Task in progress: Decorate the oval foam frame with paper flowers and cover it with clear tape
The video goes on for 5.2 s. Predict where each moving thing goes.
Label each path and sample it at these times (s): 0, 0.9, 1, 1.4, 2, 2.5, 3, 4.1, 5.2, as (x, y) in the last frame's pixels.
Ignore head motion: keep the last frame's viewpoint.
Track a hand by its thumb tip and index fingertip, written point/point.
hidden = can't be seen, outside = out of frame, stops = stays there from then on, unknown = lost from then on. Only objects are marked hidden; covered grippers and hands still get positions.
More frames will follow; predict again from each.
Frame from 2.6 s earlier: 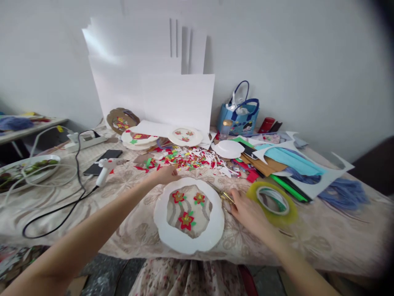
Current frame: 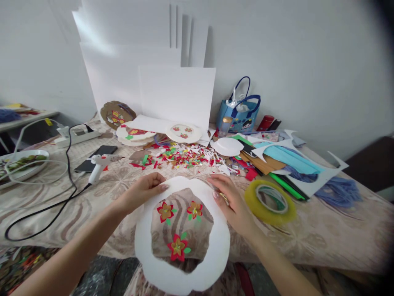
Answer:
left hand: (171, 186)/(165, 188) (173, 188)/(168, 189) (173, 188)/(168, 189) (175, 189)/(170, 191) (172, 188)/(167, 189) (172, 187)/(168, 188) (170, 188)/(167, 188) (173, 188)/(169, 191) (178, 189)/(174, 191)
right hand: (216, 194)/(207, 182) (214, 189)/(208, 179) (214, 190)/(207, 179) (213, 194)/(203, 185) (218, 197)/(209, 186) (228, 202)/(220, 191) (231, 201)/(223, 193) (219, 201)/(215, 185) (213, 192)/(205, 187)

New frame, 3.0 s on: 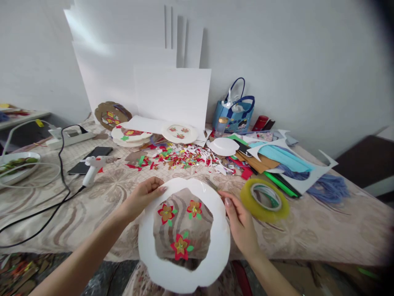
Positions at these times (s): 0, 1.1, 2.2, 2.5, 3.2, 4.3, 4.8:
white oval foam frame with red paper flowers: (184, 233) (183, 232) (183, 234) (180, 231) (181, 210) (198, 295) outside
left hand: (166, 188)/(164, 188) (170, 189)/(166, 191) (174, 190)/(171, 191) (175, 187)/(171, 189) (166, 162)/(172, 157) (153, 253)/(185, 232) (153, 279)/(139, 246)
right hand: (226, 200)/(219, 192) (215, 200)/(211, 185) (209, 192)/(201, 187) (210, 190)/(203, 191) (207, 171)/(205, 168) unknown

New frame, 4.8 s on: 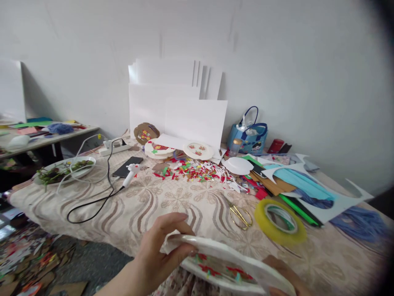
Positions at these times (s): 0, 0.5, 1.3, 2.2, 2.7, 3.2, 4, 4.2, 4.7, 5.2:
white oval foam frame with red paper flowers: (227, 266) (235, 252) (217, 220) (214, 229) (204, 248) (204, 255) (203, 257) (207, 256) (206, 262) (209, 254)
left hand: (190, 248)/(186, 218) (193, 254)/(208, 245) (173, 226)/(184, 225) (179, 204)/(196, 194) (184, 199)/(196, 193) (200, 202)/(215, 197) (209, 211)/(211, 207) (210, 210)/(212, 211) (209, 215)/(212, 209) (212, 216)/(218, 214)

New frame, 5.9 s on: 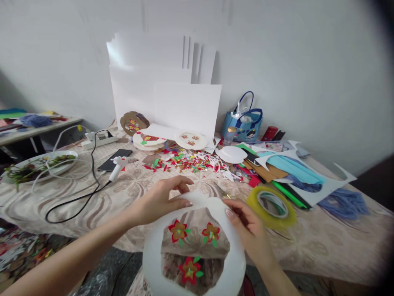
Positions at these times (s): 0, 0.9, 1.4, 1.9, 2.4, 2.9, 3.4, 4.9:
white oval foam frame with red paper flowers: (194, 249) (196, 241) (194, 240) (196, 237) (194, 238) (191, 239) (189, 237) (186, 236)
left hand: (190, 202)/(193, 186) (172, 200)/(178, 183) (168, 195)/(177, 186) (167, 199)/(171, 193) (171, 200)/(172, 202) (172, 197)/(167, 207) (166, 201)/(171, 193) (165, 199)/(166, 194)
right hand: (228, 212)/(223, 204) (232, 211)/(230, 202) (232, 208)/(231, 202) (233, 211)/(233, 203) (233, 213)/(232, 206) (228, 212)/(228, 206) (225, 211)/(223, 205) (226, 210)/(219, 200)

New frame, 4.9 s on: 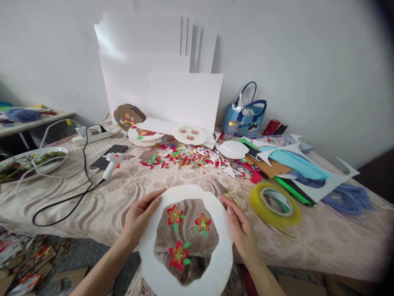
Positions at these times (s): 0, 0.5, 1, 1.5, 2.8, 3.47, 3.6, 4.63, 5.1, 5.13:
white oval foam frame with red paper flowers: (186, 238) (184, 237) (184, 235) (186, 235) (188, 233) (190, 236) (191, 236) (189, 213) stops
left hand: (162, 199)/(164, 193) (159, 198)/(159, 191) (157, 198)/(157, 191) (158, 198)/(158, 192) (160, 199)/(163, 191) (163, 200)/(167, 191) (164, 202)/(167, 195) (164, 193)/(164, 187) (162, 190)/(164, 187) (162, 189)/(163, 187)
right hand: (228, 210)/(221, 199) (230, 208)/(224, 197) (230, 215)/(226, 207) (231, 214)/(233, 197) (231, 221)/(228, 209) (233, 220)/(231, 207) (233, 219)/(232, 207) (235, 207)/(231, 200) (266, 228)/(260, 221) (266, 228)/(260, 221)

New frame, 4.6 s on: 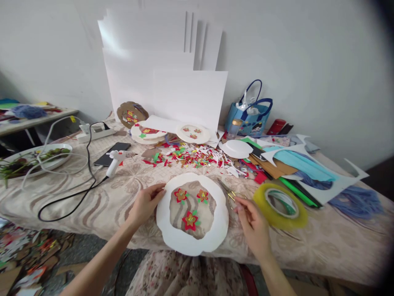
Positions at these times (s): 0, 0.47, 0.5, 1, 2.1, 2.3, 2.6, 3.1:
yellowish roll of clear tape: (280, 206) (280, 206) (280, 206) (280, 206) (272, 202) (268, 203) (267, 204) (287, 213)
left hand: (166, 192)/(167, 186) (165, 188)/(166, 186) (164, 188)/(165, 185) (159, 186)/(158, 188) (246, 227)/(253, 237) (241, 224)/(252, 239) (246, 228)/(247, 241) (242, 227)/(233, 233)
right hand: (239, 208)/(234, 200) (270, 229)/(264, 222) (271, 230)/(264, 222) unknown

